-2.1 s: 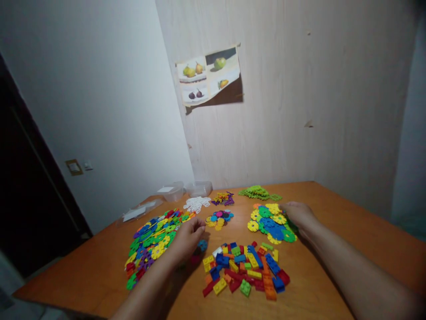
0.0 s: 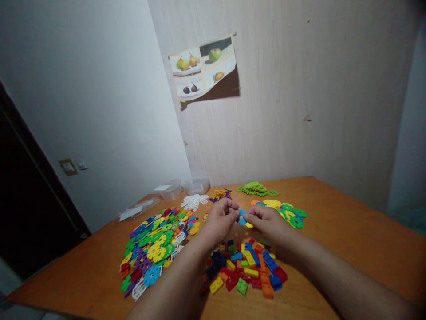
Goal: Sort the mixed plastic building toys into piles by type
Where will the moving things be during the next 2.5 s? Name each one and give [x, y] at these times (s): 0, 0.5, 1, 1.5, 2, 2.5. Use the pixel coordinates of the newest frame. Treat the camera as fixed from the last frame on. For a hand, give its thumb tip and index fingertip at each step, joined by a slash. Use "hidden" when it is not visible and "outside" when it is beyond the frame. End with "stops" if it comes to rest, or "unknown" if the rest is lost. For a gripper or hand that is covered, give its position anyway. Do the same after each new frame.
light blue snowflake disc: [242, 217] [272, 204] [271, 213] [271, 213] [271, 213] hidden
left hand: [242, 212]/[237, 209] [216, 214]/[213, 217] [183, 219]/[180, 221] [183, 240]/[179, 240] stops
right hand: [244, 214]/[251, 224] [273, 201]/[279, 208] unknown

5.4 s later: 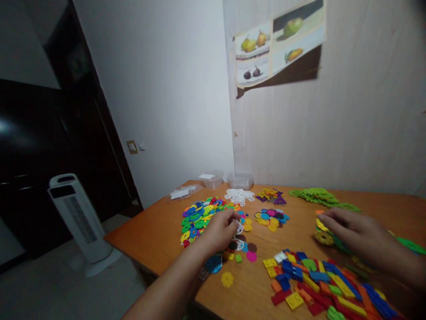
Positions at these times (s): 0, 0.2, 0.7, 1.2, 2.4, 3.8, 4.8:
white lattice panel: [238, 228] [245, 230] [252, 217] hidden hidden hidden hidden
left hand: [237, 225]/[241, 224] [243, 224]/[245, 219] [181, 194]/[183, 196] [177, 201]/[179, 205] [180, 203]/[182, 206] stops
right hand: [320, 219]/[323, 229] [256, 226]/[265, 237] [253, 218]/[259, 223] unknown

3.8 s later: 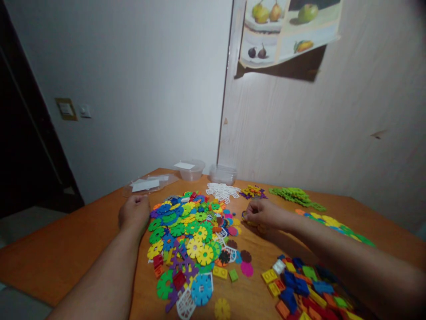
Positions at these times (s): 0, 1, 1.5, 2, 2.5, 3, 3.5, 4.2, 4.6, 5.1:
small pink round chip: hidden [235, 219] [255, 203] hidden hidden hidden hidden hidden hidden hidden
small blue round chip: hidden hidden [230, 223] [230, 223] [231, 223] [258, 210] hidden hidden hidden hidden
small yellow round chip: hidden hidden [239, 231] [239, 231] [239, 231] [239, 231] [239, 232] [239, 232] [239, 224] [260, 209]
right hand: [246, 220]/[252, 219] [238, 228]/[242, 230] [253, 202]/[263, 206] [244, 220]/[249, 220] [236, 227]/[243, 230] [259, 204]/[267, 209] [240, 230]/[245, 228] [240, 234]/[245, 230] [242, 233]/[244, 226] [259, 208]/[264, 209]

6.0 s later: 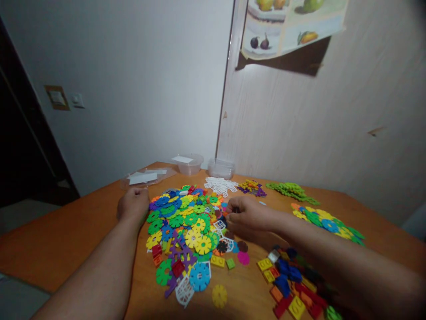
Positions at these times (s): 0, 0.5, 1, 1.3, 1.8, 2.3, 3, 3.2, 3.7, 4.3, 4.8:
small orange brick: [227, 218] [283, 247] hidden hidden hidden hidden hidden hidden hidden hidden hidden
small brown round chip: hidden hidden hidden [218, 214] [217, 212] [234, 201] hidden hidden hidden hidden hidden
small magenta round chip: hidden hidden hidden hidden hidden [218, 216] [218, 216] [218, 216] [218, 212] [254, 213] hidden
right hand: [232, 221]/[233, 221] [288, 255]/[295, 252] [259, 227]/[261, 231] [232, 218]/[232, 219] [218, 215]/[222, 215] [237, 200]/[240, 204] [247, 216]/[250, 215] [227, 217]/[230, 216] [219, 213]/[226, 215] [253, 213]/[262, 214] [229, 216]/[234, 214]

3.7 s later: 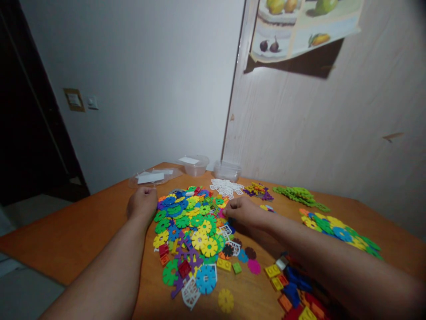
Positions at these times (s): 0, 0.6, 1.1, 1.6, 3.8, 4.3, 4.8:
small magenta round chip: [224, 214] [260, 216] hidden hidden hidden hidden hidden
small light blue round chip: hidden hidden hidden hidden [231, 209] [251, 204] hidden
right hand: [225, 215]/[232, 217] [260, 217]/[269, 218] [235, 218]/[239, 217] [227, 214]/[233, 215] [233, 210]/[237, 215] [252, 202]/[260, 207] [254, 211]/[261, 213]

